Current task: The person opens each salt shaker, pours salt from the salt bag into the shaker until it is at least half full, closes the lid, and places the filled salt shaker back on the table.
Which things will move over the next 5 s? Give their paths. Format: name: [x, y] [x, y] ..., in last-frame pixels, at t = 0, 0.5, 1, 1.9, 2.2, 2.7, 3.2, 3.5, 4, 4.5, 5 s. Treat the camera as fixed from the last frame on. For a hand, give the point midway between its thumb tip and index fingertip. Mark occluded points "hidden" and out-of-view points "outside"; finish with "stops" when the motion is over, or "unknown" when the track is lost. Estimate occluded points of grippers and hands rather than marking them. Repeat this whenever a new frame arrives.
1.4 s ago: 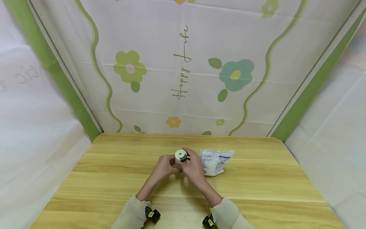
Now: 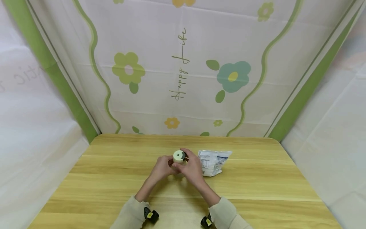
pale green salt shaker lid: [179, 156] [179, 156] [179, 156] [184, 160] [185, 165] [188, 173] [190, 180] [192, 184] [192, 188] stops
right hand: [176, 157] [177, 158] [177, 157] [181, 163] [183, 168] [185, 176] [188, 183] [190, 188] [190, 193] [190, 194] [194, 190]

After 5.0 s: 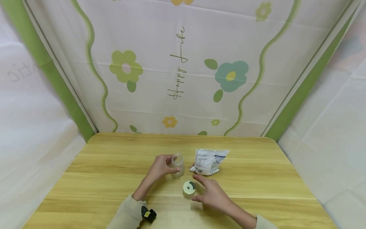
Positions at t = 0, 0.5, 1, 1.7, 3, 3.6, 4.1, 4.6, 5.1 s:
white printed salt bag: [208, 162] [208, 162] [208, 162] [209, 162] [208, 161] [210, 159] [212, 157] stops
right hand: [192, 189] [205, 183] [217, 175] [213, 166] [207, 164] [210, 162] unknown

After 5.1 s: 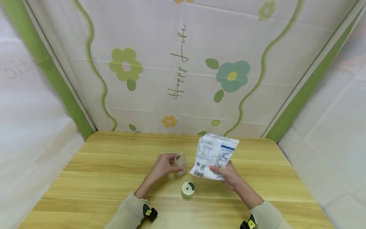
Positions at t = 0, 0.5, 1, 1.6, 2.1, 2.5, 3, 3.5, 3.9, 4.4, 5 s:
white printed salt bag: [214, 156] [211, 156] [207, 155] [203, 155] [201, 155] [200, 155] [200, 154] [200, 153] stops
right hand: [211, 163] [210, 161] [207, 161] [205, 161] [204, 162] [205, 161] [206, 161] [206, 160] stops

